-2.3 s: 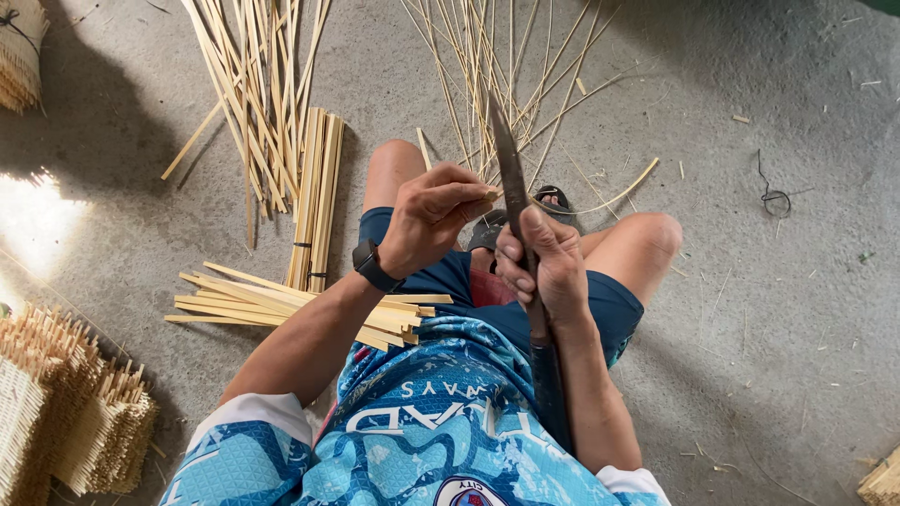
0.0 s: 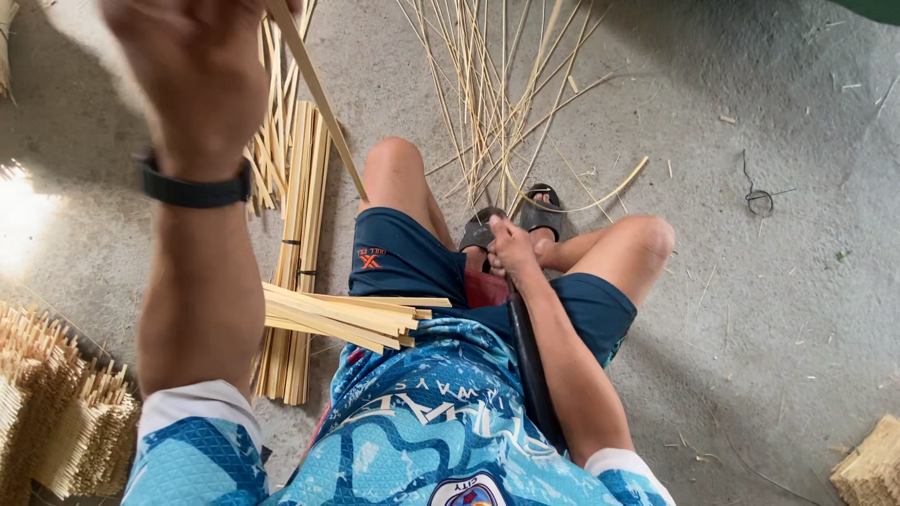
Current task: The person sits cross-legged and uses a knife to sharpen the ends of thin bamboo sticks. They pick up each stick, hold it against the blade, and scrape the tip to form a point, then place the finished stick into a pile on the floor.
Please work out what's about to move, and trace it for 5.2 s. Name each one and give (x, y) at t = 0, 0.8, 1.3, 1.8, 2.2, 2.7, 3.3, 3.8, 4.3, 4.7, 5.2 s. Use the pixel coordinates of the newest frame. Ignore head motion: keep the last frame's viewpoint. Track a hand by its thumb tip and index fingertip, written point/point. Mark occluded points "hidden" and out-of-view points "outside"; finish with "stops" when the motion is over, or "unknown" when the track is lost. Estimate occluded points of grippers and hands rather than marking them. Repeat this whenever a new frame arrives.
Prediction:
long dark knife: (516, 302) (510, 284) (509, 266) (515, 259) (510, 260) (515, 265) (523, 270) (528, 268) (499, 287) (515, 283) (513, 292)
thin flat bamboo strip: hidden (311, 283) (384, 158) (439, 167) (440, 169) (446, 175) (456, 186) (456, 185) (462, 183) (504, 113) (521, 123)
left hand: (272, 2)/(289, 11) (394, 283)/(410, 250) (388, 163)/(397, 156) (458, 165)/(481, 154) (472, 179)/(478, 159) (474, 186)/(484, 163) (493, 198)/(501, 174) (479, 192)/(483, 178) (476, 136)/(478, 130) (492, 145)/(499, 134) (522, 147)/(523, 134)
right hand: (485, 211)/(480, 224) (488, 210)/(486, 234) (502, 195)/(485, 201) (515, 213)/(482, 160) (515, 228)/(486, 167) (516, 231)/(491, 169) (521, 221)/(503, 177) (544, 214)/(510, 174) (473, 211)/(461, 169) (506, 207)/(489, 166) (497, 210)/(479, 211)

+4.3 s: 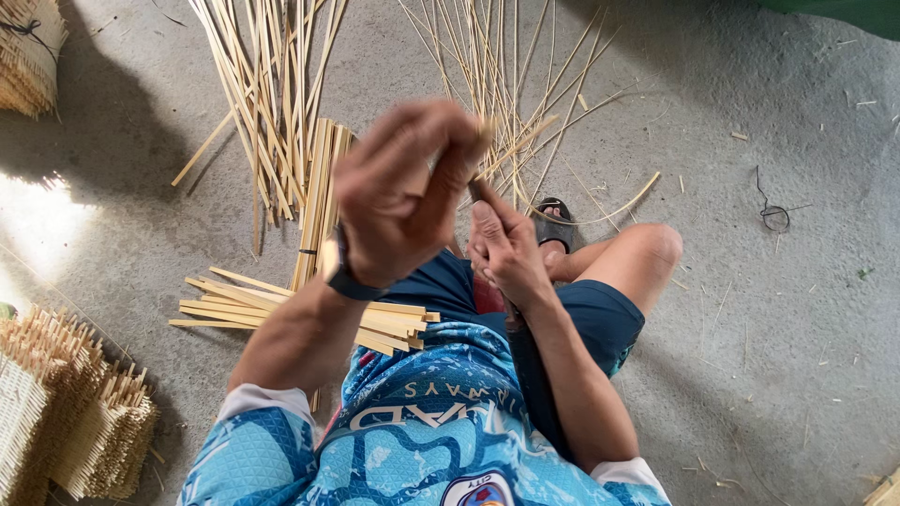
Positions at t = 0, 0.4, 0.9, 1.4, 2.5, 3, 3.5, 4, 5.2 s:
long dark knife: (508, 288) (523, 285) (522, 296) (508, 314) (519, 287) (529, 304) (509, 314) (601, 313) (547, 262)
thin flat bamboo strip: (468, 176) (511, 115) (527, 124) (468, 103) (385, 85) (386, 235) (372, 250) (338, 227) (400, 136)
left hand: (482, 132)/(484, 125) (499, 147)/(506, 135) (529, 149)/(529, 136) (476, 106)/(481, 92) (375, 82)/(378, 68) (433, 242)/(436, 222) (384, 260)/(399, 240) (324, 225)/(335, 219) (434, 172)/(452, 165)
right hand: (482, 213)/(471, 174) (514, 209)/(499, 171) (507, 215)/(489, 217) (479, 231)/(472, 252) (495, 251)/(480, 209) (523, 235)/(494, 237) (511, 248)/(482, 270) (626, 230)/(604, 216) (567, 210)/(529, 180)

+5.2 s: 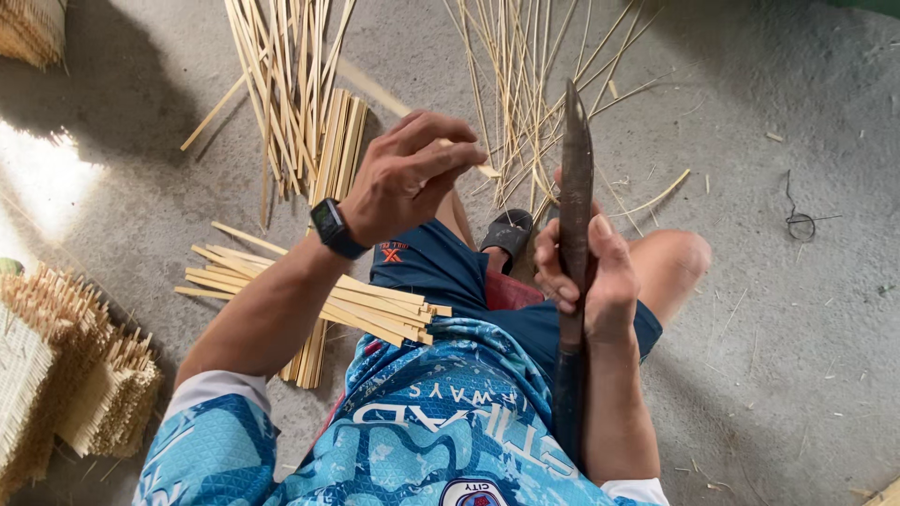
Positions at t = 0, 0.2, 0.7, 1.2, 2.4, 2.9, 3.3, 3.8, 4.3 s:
long dark knife: (572, 274) (556, 266) (543, 271) (540, 272) (531, 301) (532, 307) (539, 310) (551, 295) (550, 286)
thin flat bamboo strip: (422, 124) (483, 142) (481, 159) (482, 166) hidden (531, 96) (472, 109) (430, 117) hidden
left hand: (456, 165)/(476, 160) (497, 165)/(522, 155) (508, 186)/(519, 167) (513, 189)/(520, 170) unknown
right hand: (601, 221)/(560, 181) (581, 224)/(540, 172) (545, 227)/(528, 170) (538, 224)/(526, 170) (509, 181)/(498, 191) (513, 196)/(505, 230) (517, 204)/(525, 204) (540, 192)/(540, 195) (544, 197)/(533, 214)

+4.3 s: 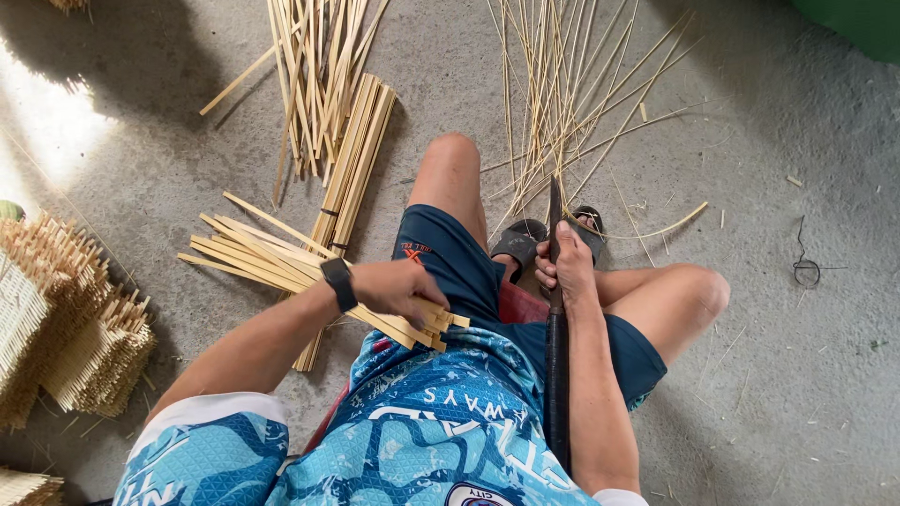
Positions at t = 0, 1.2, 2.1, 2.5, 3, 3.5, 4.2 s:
long dark knife: (557, 306) (563, 302) (576, 314) (578, 303) (576, 306) (545, 304) (540, 316)
thin flat bamboo strip: (330, 278) (512, 174) (516, 194) (530, 199) (533, 201) (542, 199) (592, 181)
left hand: (427, 319)/(448, 295) (537, 203)/(543, 191) (525, 217)/(534, 209) (552, 213)/(556, 204) (550, 203)/(555, 197) (555, 186)/(557, 177) (625, 95)/(634, 90)
right hand: (563, 215)/(549, 231) (572, 250)/(555, 193) (618, 247)/(575, 279) (603, 253)/(574, 197) (595, 255)/(571, 191) (550, 236)/(545, 184) (537, 222)/(535, 179)

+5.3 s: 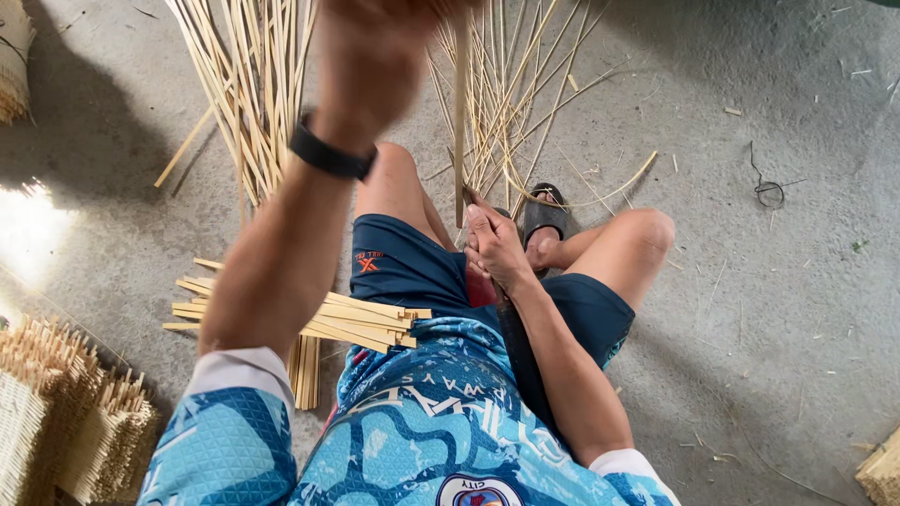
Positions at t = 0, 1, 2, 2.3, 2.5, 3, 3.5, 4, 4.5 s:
long dark knife: (501, 292) (517, 307) (516, 290) (515, 278) (516, 276) (511, 252) (498, 259) (497, 266) (528, 257)
thin flat bamboo strip: (461, 84) (279, 88) hidden hidden hidden hidden hidden hidden hidden
thin flat bamboo strip: hidden hidden (301, 277) (294, 253) (304, 243) (395, 126) (427, 157) (427, 172) (428, 164)
left hand: (463, 43)/(478, 26) (294, 82)/(286, 72) (388, 296)/(395, 288) (387, 278)/(399, 267) (391, 279)/(404, 268) (443, 159)/(448, 142) (462, 179)/(463, 162) (462, 189)/(460, 177) (451, 184)/(456, 169)
right hand: (471, 209)/(458, 194) (487, 210)/(494, 201) (492, 214)/(479, 218) (494, 207)/(478, 203) (494, 201)/(477, 194) (510, 199)/(481, 157) (486, 209)/(472, 159) (488, 210)/(469, 170) (533, 190)/(504, 181)

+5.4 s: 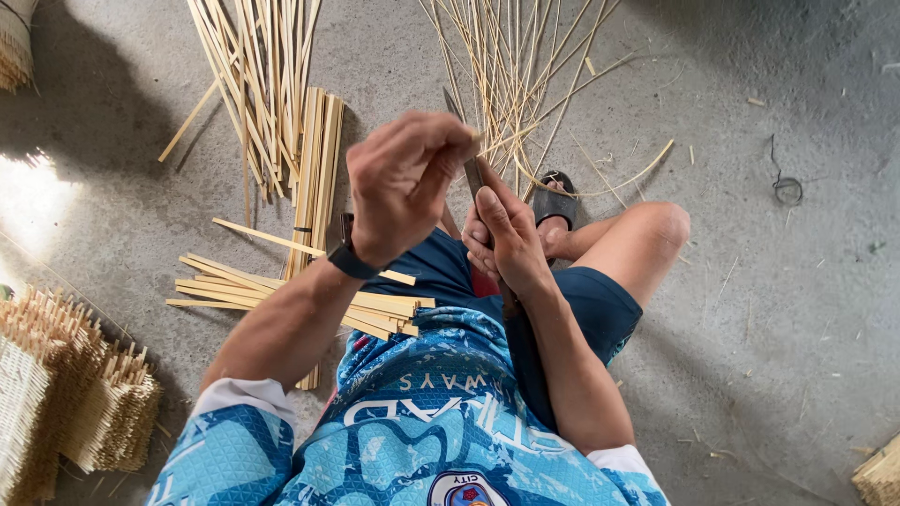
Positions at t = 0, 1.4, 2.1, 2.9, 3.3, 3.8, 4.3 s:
long dark knife: (501, 267) (514, 291) (525, 274) (513, 258) (511, 261) (512, 267) (525, 262)
thin flat bamboo strip: (457, 162) (375, 108) (439, 88) (443, 146) (444, 150) (441, 161) (449, 159)
left hand: (471, 141)/(470, 136) (358, 40)/(355, 34) (448, 168)/(460, 152) (475, 178)/(483, 162) (475, 178)/(482, 166) (473, 189)/(477, 175) (464, 192)/(470, 178)
right hand: (487, 196)/(476, 155) (491, 201)/(488, 227) (524, 195)/(502, 180) (511, 208)/(498, 158) (508, 210)/(495, 161) (512, 201)/(488, 173) (540, 188)/(509, 215)

